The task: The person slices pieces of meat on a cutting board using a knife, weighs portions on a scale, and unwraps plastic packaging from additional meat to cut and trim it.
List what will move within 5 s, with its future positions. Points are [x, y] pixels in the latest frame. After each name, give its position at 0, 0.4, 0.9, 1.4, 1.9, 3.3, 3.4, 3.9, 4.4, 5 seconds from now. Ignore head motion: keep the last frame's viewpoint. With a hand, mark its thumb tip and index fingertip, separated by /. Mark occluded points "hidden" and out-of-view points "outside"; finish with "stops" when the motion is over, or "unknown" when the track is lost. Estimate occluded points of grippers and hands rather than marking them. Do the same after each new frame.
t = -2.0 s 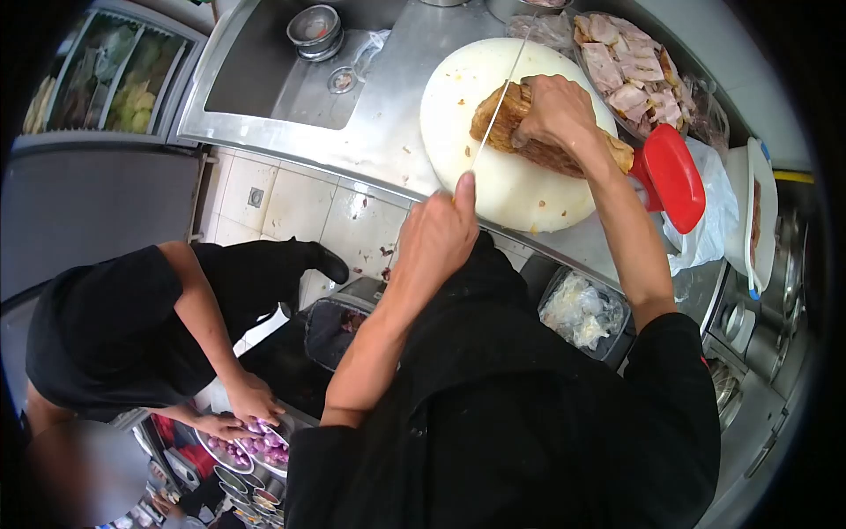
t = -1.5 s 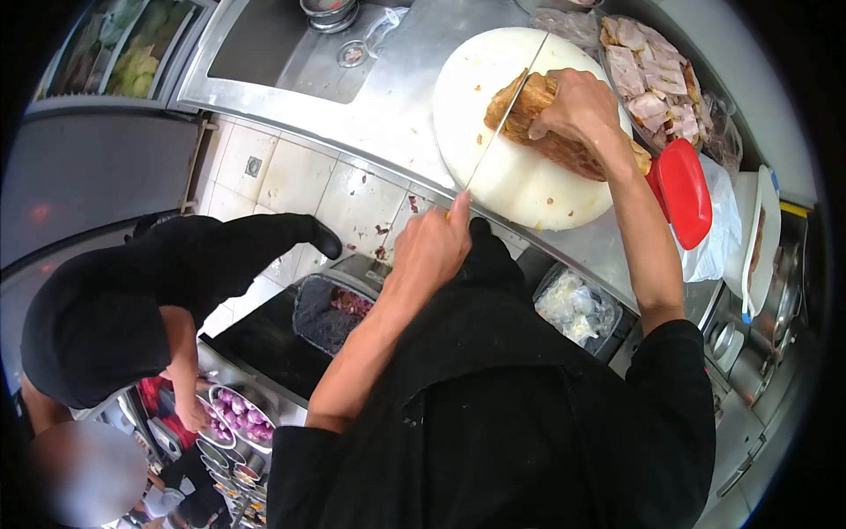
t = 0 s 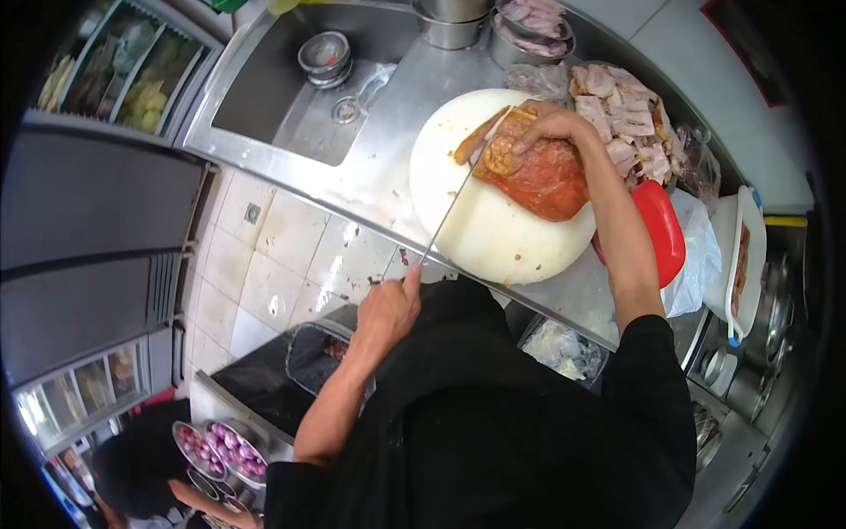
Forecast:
long kitchen knife: [452, 205] [427, 226] [432, 238] [425, 252] [415, 239] [494, 211] [492, 212] [521, 175] [494, 196] [477, 233]
large slab of cured pork: [535, 164] [543, 160] [543, 160] [543, 160] [530, 170] [489, 201] [489, 201] [485, 200] [472, 212] [480, 216]
pork end slice: [476, 138] [458, 126] [462, 100] [629, 82] hidden hidden hidden hidden hidden hidden
left hand: [416, 270]/[399, 300] [388, 294]/[381, 329] [396, 303]/[382, 341] [400, 323]/[393, 361] [380, 307]/[370, 350] [447, 271]/[421, 304] [446, 274]/[420, 309] [486, 219]/[458, 248] [459, 250]/[437, 273] [448, 283]/[435, 282]
right hand: [522, 149]/[524, 111] [459, 137]/[447, 113] [455, 123]/[450, 99] [625, 93]/[634, 75] [552, 133]/[561, 130] [532, 192]/[538, 175] [532, 192]/[536, 175] [530, 194]/[537, 176] [519, 201]/[526, 187] [482, 106]/[485, 75]

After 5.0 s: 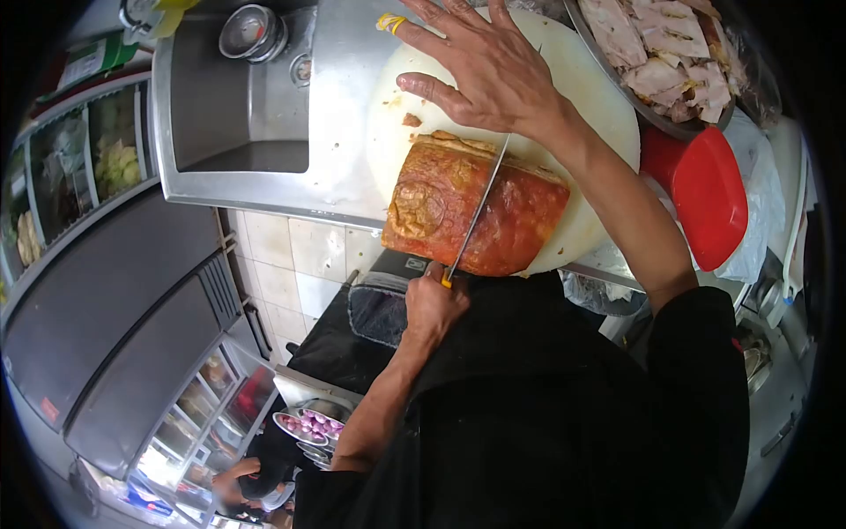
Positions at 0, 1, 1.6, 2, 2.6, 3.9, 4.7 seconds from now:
long kitchen knife: [481, 205] [452, 261] [486, 114] [457, 142] [412, 238] [457, 213] [455, 207]
large slab of cured pork: [473, 205] [473, 205] [413, 116] [417, 82] stops
block of cured pork: hidden hidden [493, 230] [518, 181] stops
left hand: [457, 279]/[443, 278] [434, 306]/[428, 322] [424, 176]/[393, 198] [390, 212]/[366, 233] [379, 312]/[393, 320] [424, 294]/[416, 296] [423, 276]/[412, 295]
right hand: [415, 81]/[404, 20] [421, 107]/[420, 59] [519, 249]/[482, 198] [542, 242]/[544, 155] [484, 211]/[504, 168] [484, 194]/[498, 160] [482, 199]/[494, 159]

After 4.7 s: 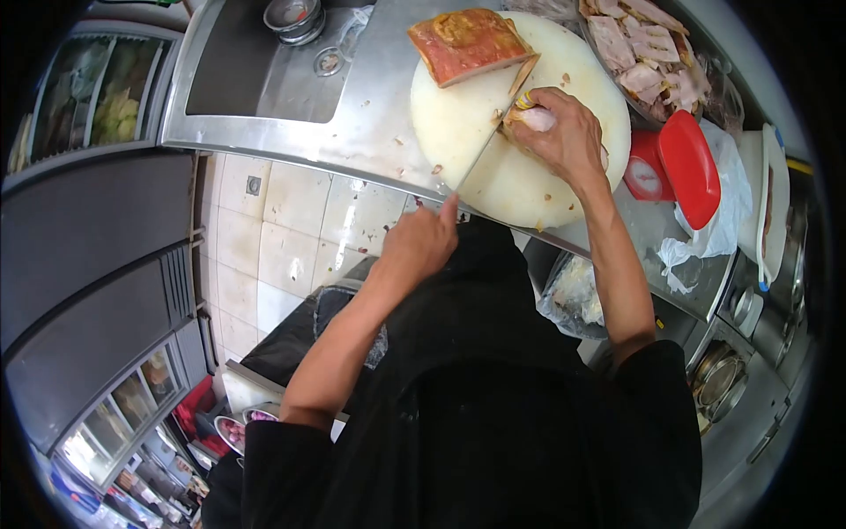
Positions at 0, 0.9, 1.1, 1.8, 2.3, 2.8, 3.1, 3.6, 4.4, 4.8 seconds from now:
long kitchen knife: [489, 142] [447, 170] [452, 161] [444, 170] [432, 177] [400, 184] [416, 177] [487, 135] [487, 141] [518, 93]
block of cured pork: [539, 130] [553, 139] [553, 139] [553, 139] [546, 133] [509, 133] [528, 133] [525, 129] stops
thin pork trimming: [524, 74] [550, 60] [655, 21] hidden hidden hidden hidden hidden hidden hidden
left hand: [450, 204]/[426, 239] [402, 251]/[385, 280] [408, 251]/[395, 280] [411, 257]/[404, 293] [391, 266]/[389, 296] [364, 271]/[368, 301] [376, 264]/[381, 288] [427, 221]/[411, 261] [429, 227]/[411, 262] [482, 153]/[459, 176]
right hand: [520, 126]/[530, 99] [566, 73]/[563, 58] [652, 27]/[654, 12] [699, 67]/[703, 67] [551, 166]/[569, 113] [517, 169]/[519, 90] [521, 146]/[534, 105] [512, 140]/[536, 114] [509, 136]/[535, 115] [503, 135]/[531, 115]

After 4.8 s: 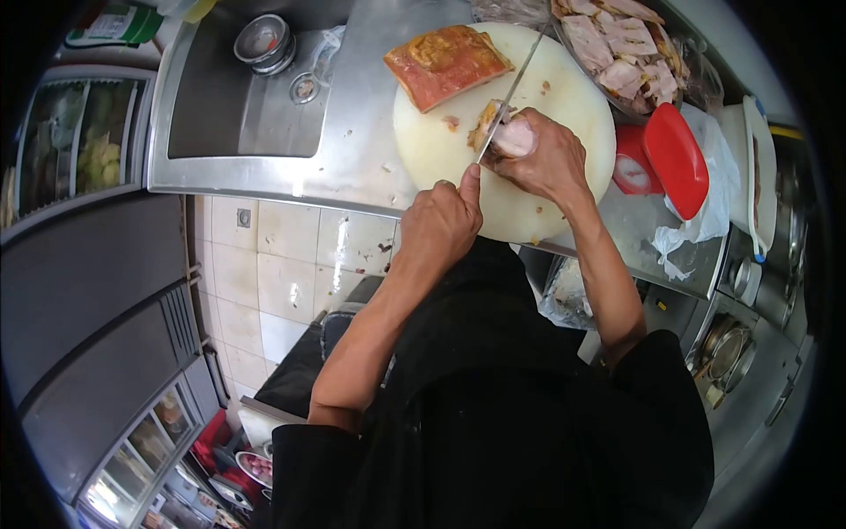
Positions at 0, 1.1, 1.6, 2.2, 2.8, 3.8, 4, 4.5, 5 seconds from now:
long kitchen knife: [502, 112] [439, 219] [402, 175] [375, 196] [488, 162] [638, 149] [640, 148] [475, 183] [453, 228]
block of cured pork: [513, 143] [558, 150] [568, 132] stops
small pork slice: [484, 126] hidden hidden hidden [680, 49] [654, 99] hidden hidden hidden
left hand: [472, 180]/[452, 203] [412, 266]/[397, 299] [359, 280]/[364, 315] [350, 292]/[354, 330] [431, 249]/[413, 288] [618, 156]/[577, 152] [627, 161]/[586, 158] [460, 225]/[412, 276] [389, 293]/[376, 340]
right hand: [491, 158]/[517, 132] [548, 132]/[545, 109] [463, 108]/[499, 82] [449, 152]/[454, 138] [670, 49]/[669, 35] [661, 108]/[646, 91] [656, 102]/[647, 91] [659, 89]/[655, 71] [567, 163]/[591, 102]

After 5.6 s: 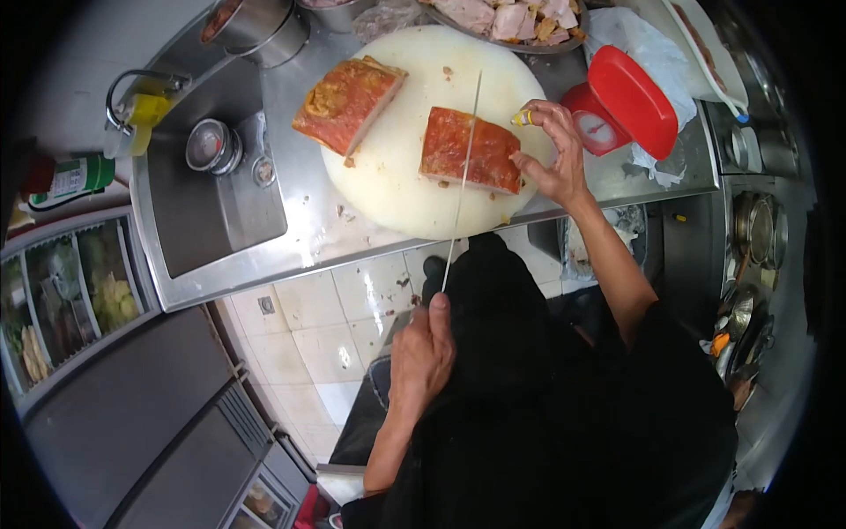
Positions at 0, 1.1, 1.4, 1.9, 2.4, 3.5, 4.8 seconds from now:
long kitchen knife: [463, 192] [474, 145] [475, 139] [470, 158] [469, 167] [460, 172] [423, 181]
block of cured pork: [471, 151] [467, 151] [470, 152] [471, 152] [471, 152] [482, 169] [625, 77]
left hand: [437, 295]/[437, 330] [459, 229]/[452, 266] [461, 218]/[454, 257] [462, 220]/[454, 255] [460, 217]/[452, 252] [459, 251]/[444, 287] [406, 272]/[403, 304]
right hand: [517, 155]/[523, 119] [489, 182]/[488, 149] [491, 151]/[491, 127] [413, 51]/[411, 20] [420, 69]/[422, 27] [489, 188]/[473, 126] [634, 111]/[636, 66]

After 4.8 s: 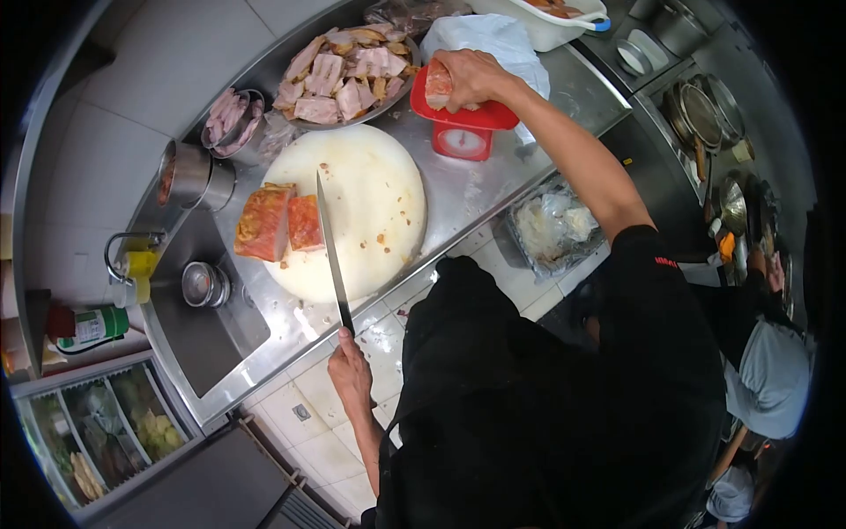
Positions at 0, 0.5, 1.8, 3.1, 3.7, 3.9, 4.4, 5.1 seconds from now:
long kitchen knife: [332, 258] [326, 298] [325, 245] [348, 209] [365, 245] [355, 234] [363, 253] [358, 280]
block of cured pork: [440, 85] [451, 94] [355, 209] [354, 199] [352, 201] [352, 204] [358, 215] [355, 202]
wide pink pork slice: hidden hidden hidden [336, 217] [336, 217] [336, 217] [336, 217] [323, 129]
left hand: [341, 330]/[360, 358] [342, 370]/[366, 392] [339, 323]/[368, 351] [362, 269]/[380, 299] [380, 309]/[390, 341] [369, 287]/[381, 317] [377, 318]/[390, 351] [369, 352]/[394, 380]
right hand: [457, 108]/[441, 68] [452, 109]/[435, 55] [347, 198]/[346, 176] [346, 198]/[347, 178] [348, 198]/[348, 179] [348, 198]/[348, 177] [339, 201]/[332, 177] [326, 118]/[319, 109]

